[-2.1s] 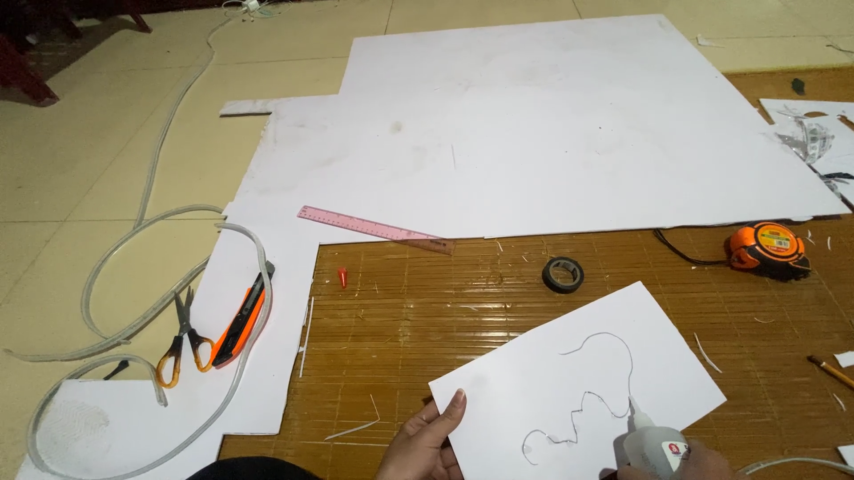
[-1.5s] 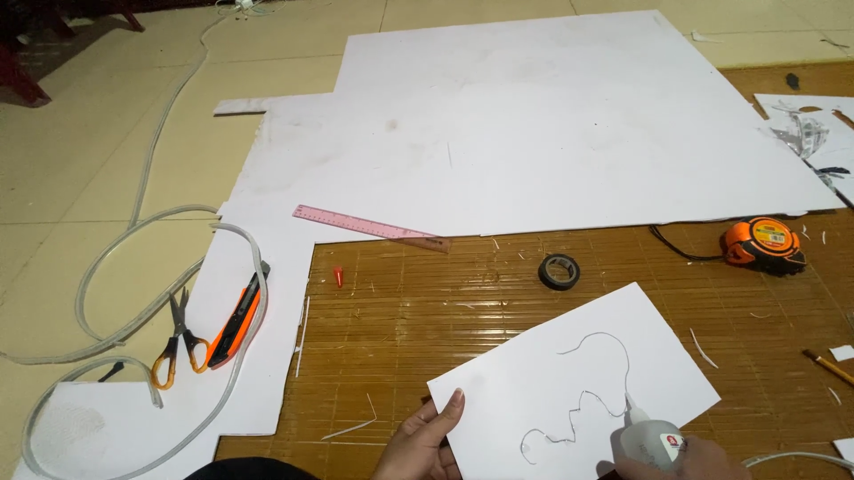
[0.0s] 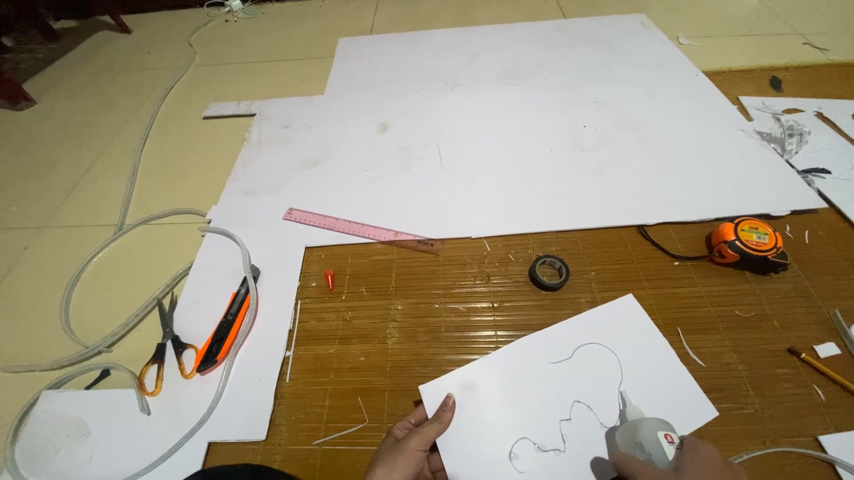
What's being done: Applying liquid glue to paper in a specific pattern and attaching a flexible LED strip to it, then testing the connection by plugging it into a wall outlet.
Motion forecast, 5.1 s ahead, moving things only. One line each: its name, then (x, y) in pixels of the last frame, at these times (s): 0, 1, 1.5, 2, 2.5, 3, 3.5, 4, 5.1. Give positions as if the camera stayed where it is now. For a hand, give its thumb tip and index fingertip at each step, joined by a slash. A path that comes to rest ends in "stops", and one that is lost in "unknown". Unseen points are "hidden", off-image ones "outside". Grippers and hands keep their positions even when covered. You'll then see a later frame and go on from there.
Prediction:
translucent glue bottle: (647, 441) (645, 440) (678, 417) (663, 411) (660, 413) (650, 414) (647, 412) (649, 412) (711, 401)
right hand: (612, 454)/(672, 462) (613, 452)/(667, 463) (647, 436)/(694, 411) (635, 436)/(684, 381) (629, 446)/(670, 385) (614, 444)/(655, 382) (615, 440)/(650, 377) (618, 440)/(652, 377) (670, 417)/(727, 373)

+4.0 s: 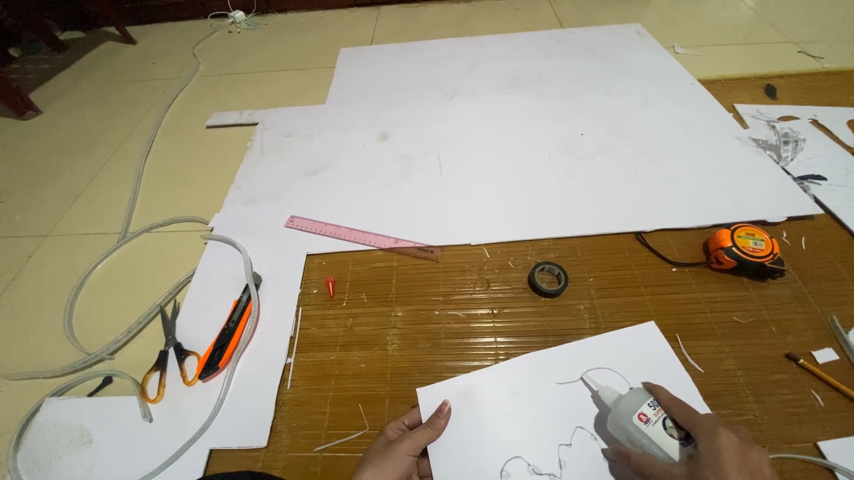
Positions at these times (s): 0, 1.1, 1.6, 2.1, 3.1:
small white sheet with a wavy drawn line: (564, 420) (554, 414) (532, 407) (523, 408) (492, 393)
translucent glue bottle: (647, 424) (709, 415) (723, 417) (712, 419) (652, 402)
left hand: (442, 411)/(453, 418) (432, 407)/(445, 412) (422, 395)/(431, 403) (422, 389)/(430, 396) (375, 365)/(367, 366)
right hand: (615, 452)/(651, 388) (668, 431)/(726, 386) (679, 424)/(746, 386) (668, 421)/(744, 391) (616, 399)/(676, 377)

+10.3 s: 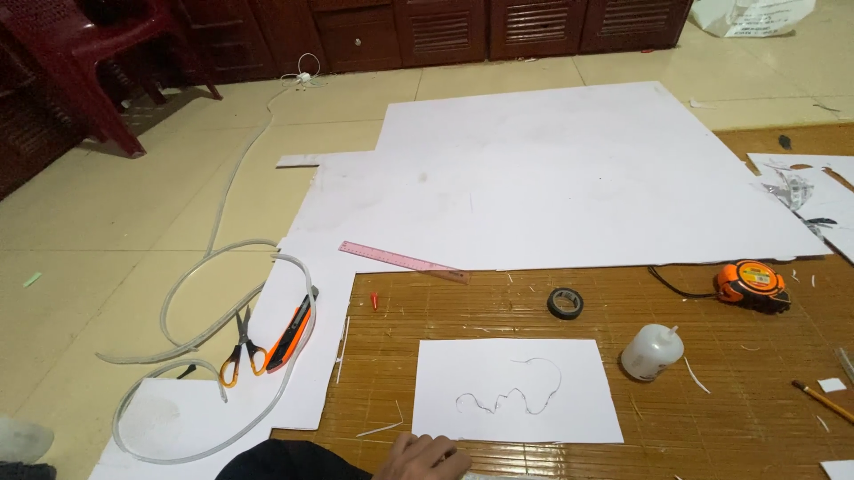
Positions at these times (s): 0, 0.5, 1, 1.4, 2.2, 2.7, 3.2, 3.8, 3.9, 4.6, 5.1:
flexible white LED strip with power cord: (504, 476) (498, 467) (601, 447) (521, 423) (526, 435) (517, 413) (519, 405) (513, 413) (512, 416) (503, 427) (501, 432)
left hand: (462, 463)/(461, 470) (457, 456)/(458, 457) (448, 445)/(453, 442) (446, 439)/(448, 431) (450, 444)/(450, 437) (451, 442)/(448, 443) (443, 448)/(444, 430) (447, 452)/(449, 444) (449, 456)/(451, 451) (455, 456)/(455, 439) (457, 468)/(454, 423)

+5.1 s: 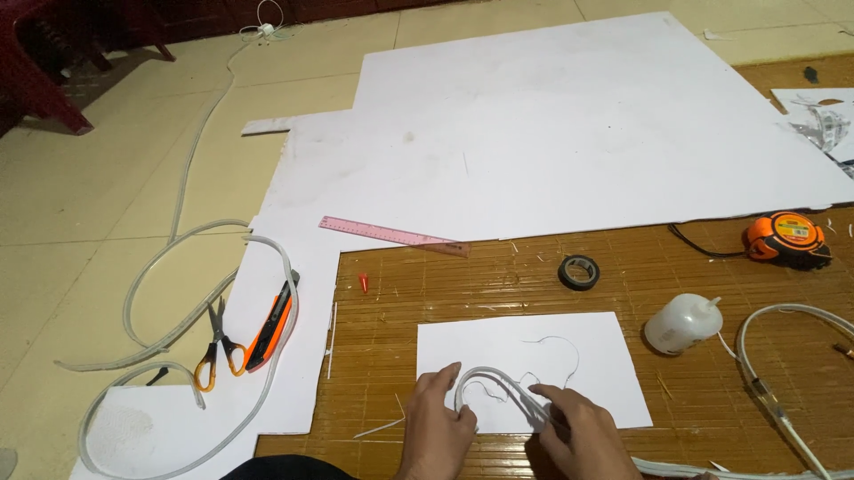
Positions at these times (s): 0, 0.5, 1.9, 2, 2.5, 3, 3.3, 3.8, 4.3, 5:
flexible white LED strip with power cord: (504, 379) (505, 376) (500, 391) (500, 390) (499, 393) (499, 390) (501, 391) (502, 390) (502, 394) (499, 398)
left hand: (461, 416)/(456, 373) (463, 449)/(468, 380) (473, 457)/(477, 383) (469, 450)/(476, 380) (477, 440)/(477, 381) (480, 438)/(480, 387) (481, 436)/(481, 384) (482, 436)/(476, 375) (480, 439)/(475, 394) (483, 438)/(475, 393)
right hand: (545, 433)/(537, 397) (547, 421)/(539, 399) (534, 426)/(523, 403) (534, 426)/(522, 402) (527, 431)/(526, 412) (526, 423)/(519, 405) (526, 426)/(523, 408) (526, 432)/(527, 420) (527, 439)/(526, 422) (525, 442)/(521, 427)

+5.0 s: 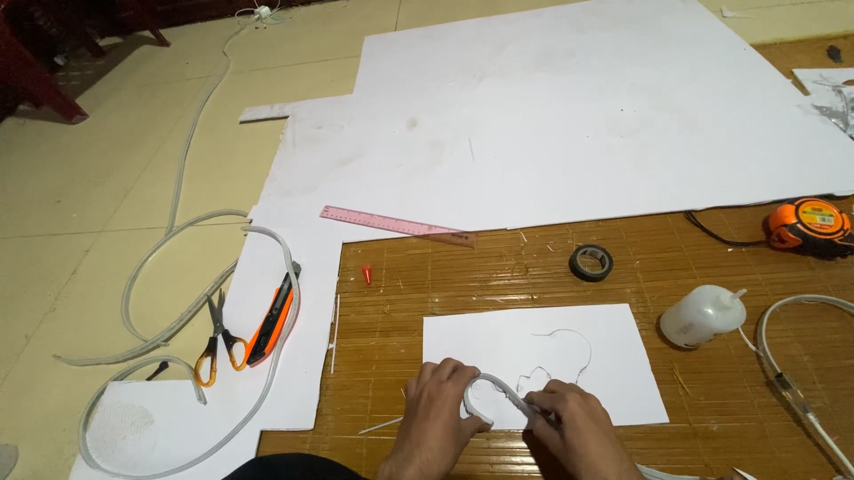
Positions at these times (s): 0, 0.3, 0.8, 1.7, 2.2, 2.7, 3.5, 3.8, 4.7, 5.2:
flexible white LED strip with power cord: (503, 387) (504, 387) (504, 387) (501, 437) (513, 426) (515, 427) (514, 423) (520, 429) (538, 415) (541, 427)
left hand: (486, 427)/(478, 382) (486, 427)/(479, 383) (491, 421)/(480, 378) (462, 405)/(463, 417) (455, 425)/(477, 418) (454, 419)/(474, 421) (458, 414)/(480, 408) (469, 420)/(484, 410) (475, 420)/(488, 410) (478, 433)/(489, 408)
right hand: (529, 430)/(525, 415) (530, 431)/(523, 418) (536, 436)/(525, 425) (541, 460)/(528, 453) (548, 458)/(540, 450) (557, 458)/(546, 441) (568, 448)/(557, 432) (574, 433)/(561, 414) (611, 441)/(612, 427) (624, 469)/(616, 460)

